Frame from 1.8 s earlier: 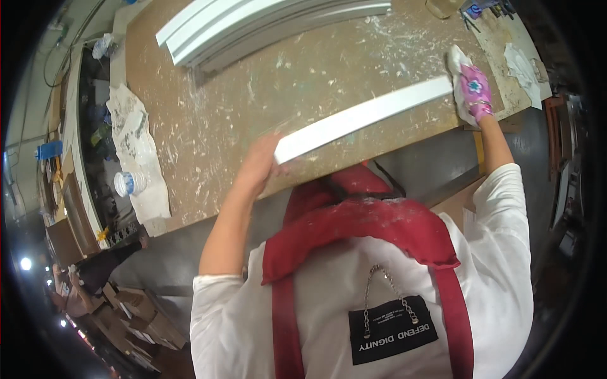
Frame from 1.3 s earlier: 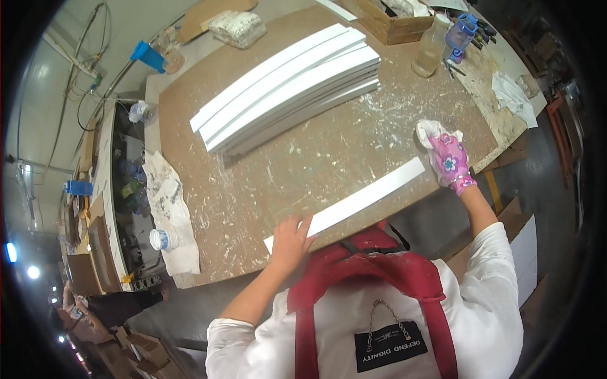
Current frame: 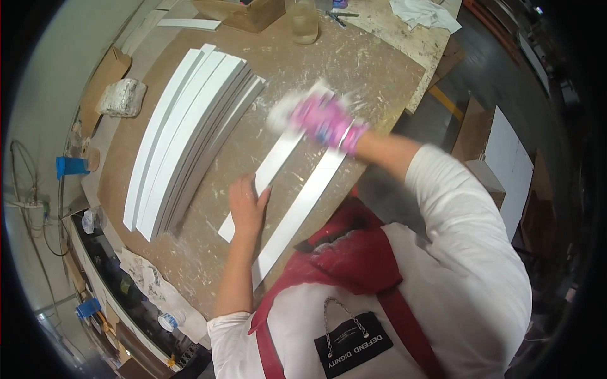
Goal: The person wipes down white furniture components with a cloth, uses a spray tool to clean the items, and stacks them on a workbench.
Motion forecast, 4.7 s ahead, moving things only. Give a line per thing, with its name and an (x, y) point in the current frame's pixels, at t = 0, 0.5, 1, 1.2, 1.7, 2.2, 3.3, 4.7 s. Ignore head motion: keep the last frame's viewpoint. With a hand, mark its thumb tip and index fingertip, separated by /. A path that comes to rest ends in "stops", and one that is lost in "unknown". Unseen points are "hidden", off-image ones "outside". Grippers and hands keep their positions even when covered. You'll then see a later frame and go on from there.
white wiping cloth: (289, 111) (302, 107) (282, 134) (311, 87) (283, 92) (328, 72) (330, 71) (224, 217)
long white board strip: (274, 160) (278, 167) (281, 157) (275, 155) (270, 169) (258, 169) (298, 216) (298, 216)
long white board strip: hidden hidden hidden hidden hidden (150, 139) (149, 139) (256, 171)
left hand: (268, 192)/(252, 176) (239, 238)/(221, 224) (238, 231)/(207, 221) (227, 232)/(225, 224) (226, 234)/(240, 234) (256, 207)/(236, 192) (146, 176)/(131, 168) (231, 238)/(197, 226)
right hand: (299, 122)/(295, 119) (296, 127)/(291, 121) (286, 152)/(286, 142) (296, 106)/(296, 98) (288, 108)/(283, 102) (331, 79)/(326, 70) (333, 80)/(328, 71) (236, 222)/(229, 221)

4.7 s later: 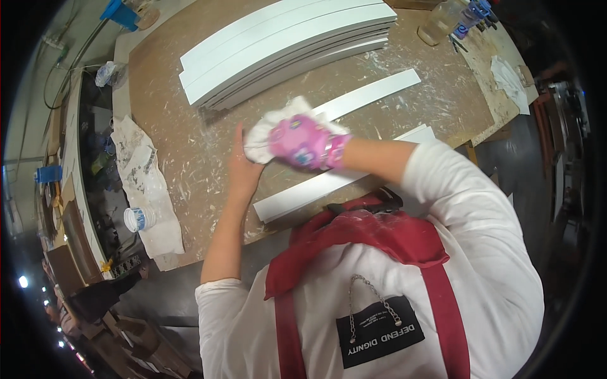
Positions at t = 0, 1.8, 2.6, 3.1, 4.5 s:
white wiping cloth: (275, 131) (441, 94) (453, 97) stops
long white board strip: (343, 176) (350, 167) (344, 144) (334, 78) hidden
long white board strip: (337, 107) (331, 102) (357, 87) (339, 71) (350, 164)
left hand: (272, 156)/(242, 124) (323, 199)/(318, 170) (299, 137)/(290, 117) (286, 129)/(282, 113) (209, 197)/(204, 189)
right hand: (293, 142)/(283, 137) (440, 90)/(441, 71) (357, 143)/(347, 133) (374, 128)/(367, 111) (430, 118)/(431, 99)

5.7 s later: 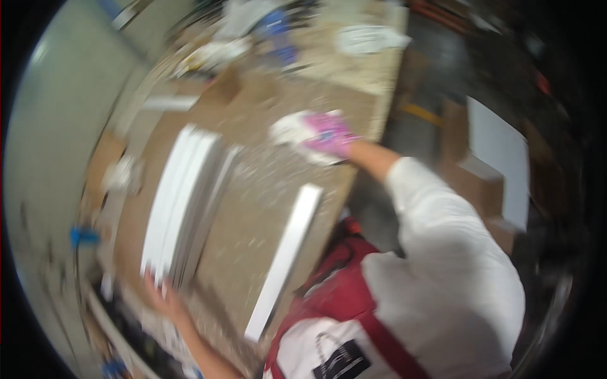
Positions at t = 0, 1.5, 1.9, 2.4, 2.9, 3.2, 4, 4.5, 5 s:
white wiping cloth: (300, 133) (275, 115) (202, 164) (237, 145) (206, 232) (245, 201) (256, 152) (297, 138) (259, 148)
long white board strip: (184, 204) (183, 217) (180, 220) (201, 238) (242, 235) (251, 231) (246, 232) (237, 237) (248, 236)
left hand: (164, 280)/(149, 270) (176, 292)/(162, 291) (170, 290)/(166, 287) (187, 305)/(173, 302) (229, 293)/(211, 280) (241, 293)/(223, 280) (237, 294)/(202, 281) (233, 307)/(212, 293) (239, 306)/(221, 293)
right hand: (305, 143)/(302, 119) (279, 109)/(273, 103) (205, 145)/(198, 142) (254, 132)/(242, 131) (232, 235)/(209, 216) (260, 210)/(240, 205) (265, 161)/(249, 149) (283, 143)/(277, 131) (281, 175)/(263, 162)

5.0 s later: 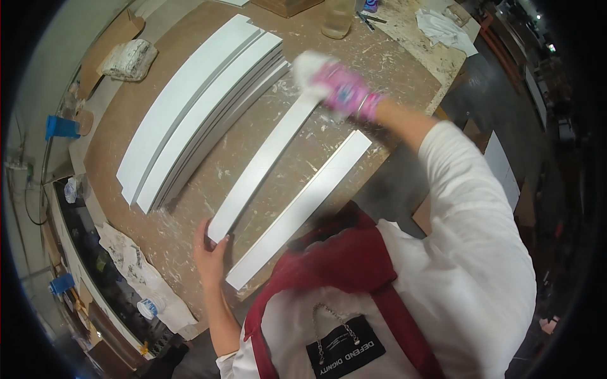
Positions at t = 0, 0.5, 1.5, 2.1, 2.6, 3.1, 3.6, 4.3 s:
white wiping cloth: (311, 72) (226, 213) (309, 73) (345, 70) (346, 72) (341, 43) (320, 59) (243, 147)
long white board strip: (263, 162) (274, 157) (257, 169) (265, 182) (293, 211) (294, 219) stops
long white board strip: hidden hidden (180, 102) (180, 102) (180, 102) (175, 105) (258, 162) (282, 135)
left hand: (225, 242)/(207, 222) (220, 227)/(236, 228) (196, 240)/(206, 240) (254, 220)/(237, 202) (272, 248)/(249, 227) (130, 202)/(115, 191) (220, 244)/(189, 226) (238, 203)/(222, 187)
right hand: (323, 109)/(309, 88) (247, 218)/(238, 207) (323, 91)/(315, 71) (354, 78)/(356, 55) (354, 76)/(354, 56) (350, 35)/(338, 28) (352, 86)/(330, 52) (273, 144)/(268, 136)

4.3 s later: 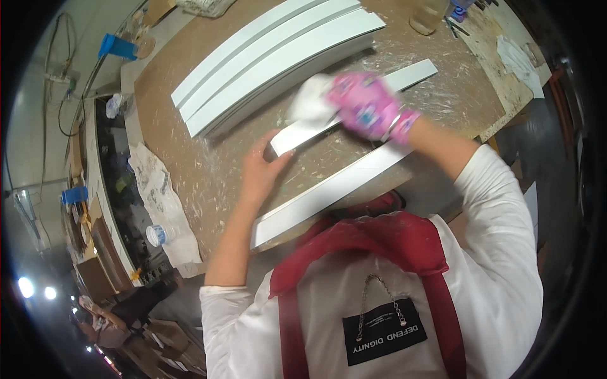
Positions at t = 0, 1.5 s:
white wiping cloth: (315, 100) (348, 88)
right hand: (345, 108)/(342, 98) (330, 111)/(333, 108)

